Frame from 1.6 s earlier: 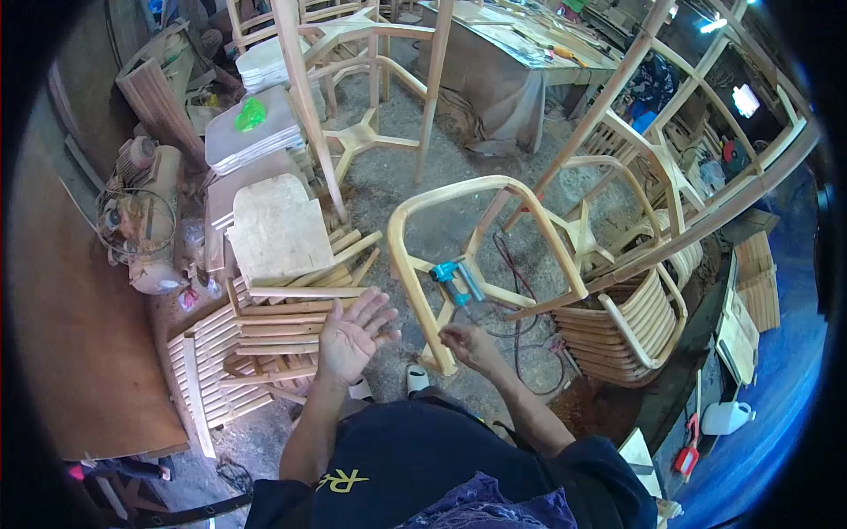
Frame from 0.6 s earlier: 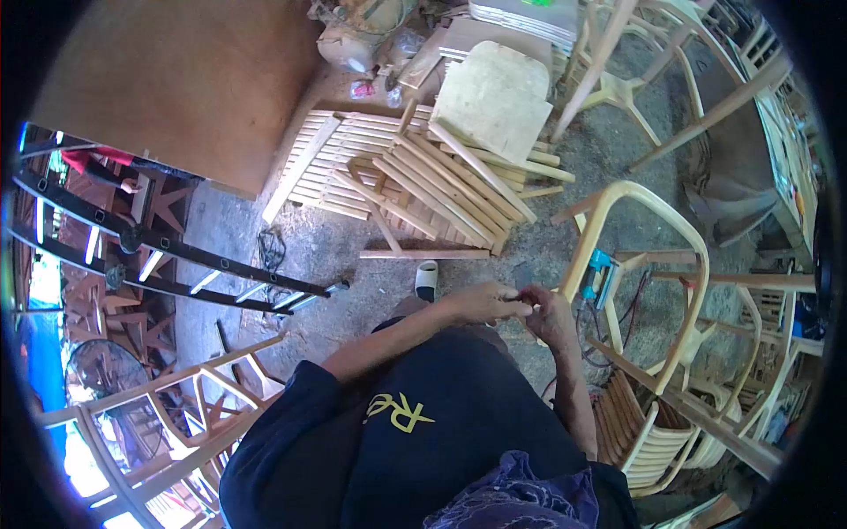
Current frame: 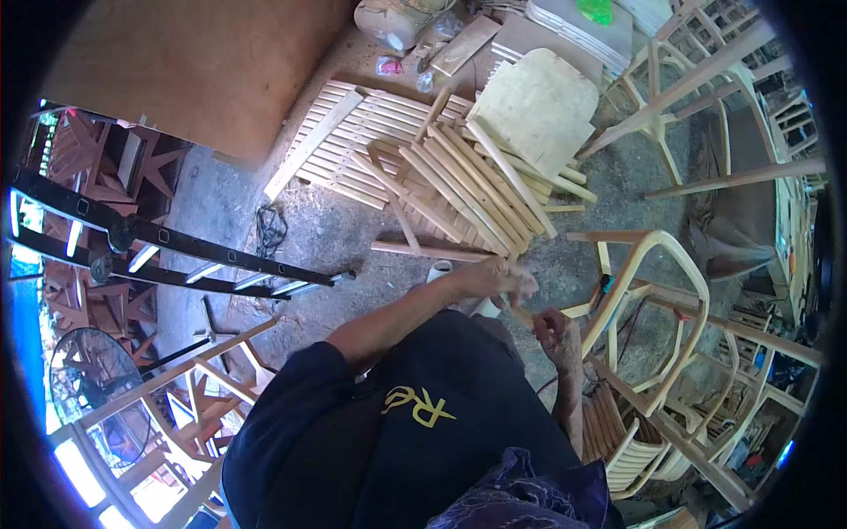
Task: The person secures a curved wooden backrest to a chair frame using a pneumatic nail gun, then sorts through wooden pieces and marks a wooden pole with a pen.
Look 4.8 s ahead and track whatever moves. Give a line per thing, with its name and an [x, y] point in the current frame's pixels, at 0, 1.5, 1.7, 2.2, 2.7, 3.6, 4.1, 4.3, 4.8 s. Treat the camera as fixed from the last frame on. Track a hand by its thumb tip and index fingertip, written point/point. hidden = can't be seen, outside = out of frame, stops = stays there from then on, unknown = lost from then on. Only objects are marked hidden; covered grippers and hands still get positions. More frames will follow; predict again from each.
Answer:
plywood seat panel: [533, 112] [533, 112] [533, 112] [540, 111] [536, 117] [425, 42] [465, 27] [461, 44] [461, 44]
left hand: [532, 289]/[533, 292] [459, 92]/[458, 80] [483, 57]/[484, 45] [546, 62]/[546, 43] [549, 72]/[559, 66] [440, 7]/[429, 5] outside [469, 23]/[468, 24] [438, 184]/[439, 184]
right hand: [540, 318]/[540, 321] [555, 220]/[557, 220] [509, 221]/[509, 222] [453, 262]/[451, 266] [450, 237]/[447, 242] [471, 229]/[467, 235] [454, 242]/[450, 249] [456, 242]/[453, 246] [456, 252]/[449, 258]

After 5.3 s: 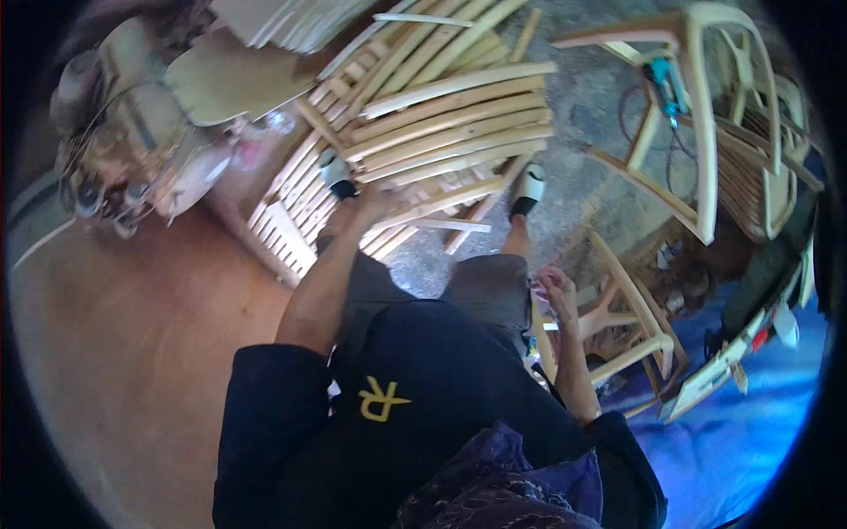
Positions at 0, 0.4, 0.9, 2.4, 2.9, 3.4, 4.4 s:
wooden chair frame: [668, 112] [668, 112] [668, 112] [663, 116] [653, 128] [638, 176] [638, 176]
left hand: [405, 198]/[398, 194] [434, 206]/[432, 204] [713, 207]/[724, 168] [714, 190]/[726, 158] [716, 191]/[727, 158] [531, 299]/[528, 277] [608, 515]/[612, 507]
right hand: [543, 273]/[540, 272] [557, 290]/[552, 289] [574, 319]/[573, 316] [648, 335]/[654, 339] [645, 336]/[646, 338] stops

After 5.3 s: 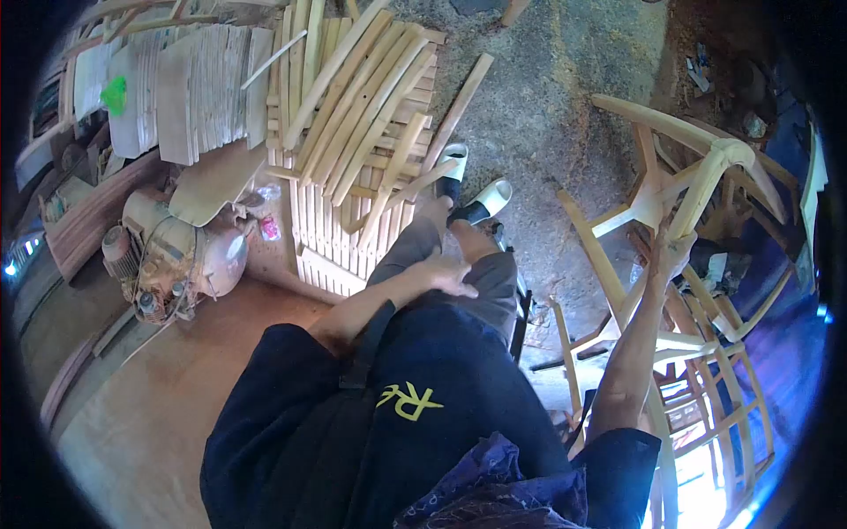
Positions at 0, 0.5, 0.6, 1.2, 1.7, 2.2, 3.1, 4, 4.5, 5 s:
curved wooden slat: [394, 179] [394, 179] [394, 179] [394, 179] [395, 148] [394, 139] [462, 93] [509, 123] [514, 124] [524, 124]
curved wooden slat with knot: [360, 112] [360, 112] [360, 112] [360, 112] [360, 112] [360, 112] [360, 112] [357, 98] [383, 76] [389, 55]
short thin wooden strip: [421, 184] [421, 184] [421, 184] [408, 187] hidden hidden [371, 216] stops
left hand: [474, 294]/[460, 279] [478, 285]/[467, 300] [480, 254]/[478, 240] [410, 204]/[388, 183] [396, 179]/[379, 163] [387, 171]/[376, 162] [465, 112]/[458, 93] [316, 183]/[313, 180] [335, 169]/[328, 163] [335, 167]/[334, 159]
right hand: [663, 218]/[682, 226] [664, 217]/[684, 226] [664, 219]/[683, 226] [662, 218]/[683, 230] [669, 216]/[686, 234] [648, 208]/[666, 221] [447, 116]/[447, 106] [534, 106]/[528, 103] [529, 109]/[524, 105] [532, 113]/[527, 110]

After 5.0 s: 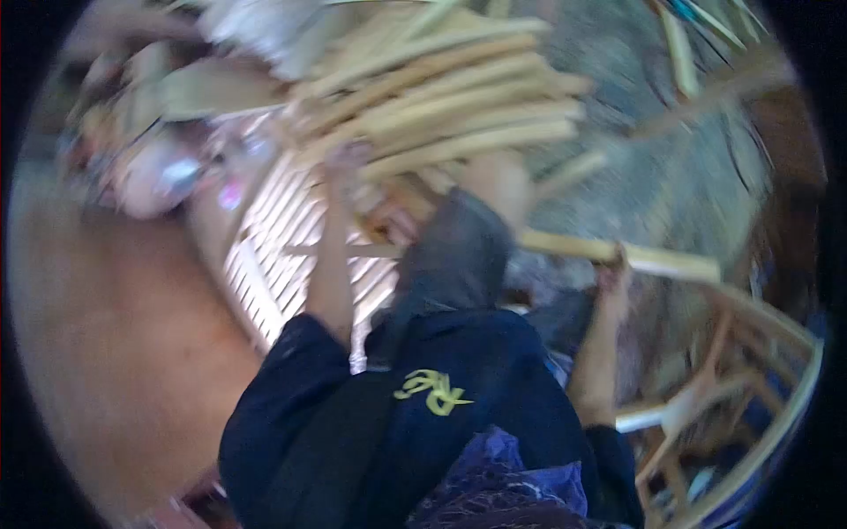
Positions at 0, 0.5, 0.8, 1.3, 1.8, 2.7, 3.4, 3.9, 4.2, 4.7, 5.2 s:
curved wooden slat: [609, 254] [610, 252] [587, 256] [650, 268] [667, 306] [643, 317] [692, 313] stops
long brownish wooden rail: [566, 176] [566, 176] [566, 176] [566, 176] [566, 176] [566, 176] [566, 176] [566, 176] [566, 176] [566, 176] [548, 189]
short thin wooden strip: [347, 250] [347, 250] [347, 250] [347, 250] [347, 250] [347, 250] [347, 250] [347, 250] [347, 250] [327, 272] [308, 247]
left hand: [350, 151]/[357, 140] [444, 87]/[430, 65] [556, 160]/[565, 130] [588, 229]/[596, 216] [604, 263]/[625, 252] [587, 286]/[604, 273] [458, 210]/[461, 207] [461, 267]/[465, 257] [459, 264]/[463, 255] [443, 261]/[449, 252] [371, 249]/[371, 219]
right hand: [620, 246]/[612, 240] [630, 256]/[622, 245] [626, 259]/[617, 254] [679, 299]/[670, 283] [653, 294]/[649, 289] [638, 308]/[639, 306] [650, 281]/[647, 275] [549, 248]/[558, 244] [627, 268]/[634, 267] [628, 284]/[622, 275] [503, 212]/[516, 186]

